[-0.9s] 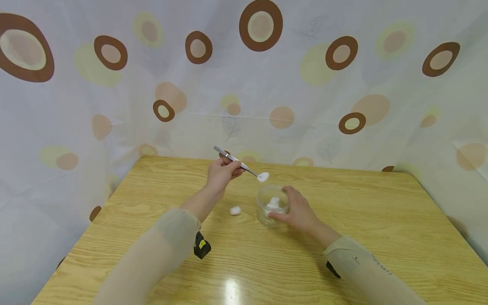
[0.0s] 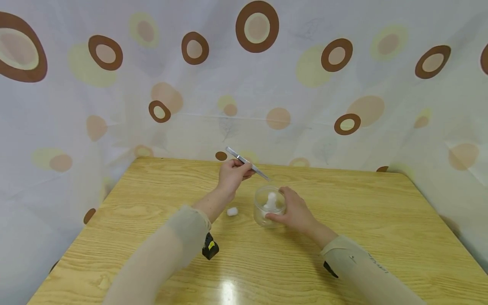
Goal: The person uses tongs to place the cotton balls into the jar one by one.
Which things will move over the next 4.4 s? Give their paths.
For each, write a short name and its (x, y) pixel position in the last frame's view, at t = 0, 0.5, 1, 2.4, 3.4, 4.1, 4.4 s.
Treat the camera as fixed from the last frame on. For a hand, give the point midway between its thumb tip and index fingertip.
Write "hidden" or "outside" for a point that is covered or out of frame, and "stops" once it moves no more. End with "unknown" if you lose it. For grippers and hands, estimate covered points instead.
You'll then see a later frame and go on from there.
metal tweezers: (248, 164) (232, 165) (219, 176) (222, 189) (218, 184) (217, 175) (221, 172)
white cotton ball: (232, 212) (232, 212) (232, 212) (232, 212) (236, 203) (239, 191) (244, 189)
left hand: (255, 164) (242, 166) (228, 176) (230, 190) (227, 185) (225, 175) (229, 173)

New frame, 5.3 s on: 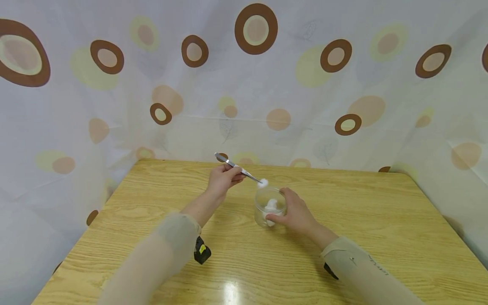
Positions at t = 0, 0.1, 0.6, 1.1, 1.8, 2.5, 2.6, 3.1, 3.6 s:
metal tweezers: (239, 169) (242, 169) (249, 169) (246, 169) (230, 176) (231, 196) (231, 198) (234, 205) (235, 208)
white cotton ball: (263, 183) (266, 183) (273, 185) hidden hidden hidden hidden hidden hidden
left hand: (246, 169) (249, 169) (256, 169) (253, 169) (238, 176) (237, 189) (237, 191) (240, 198) (241, 203)

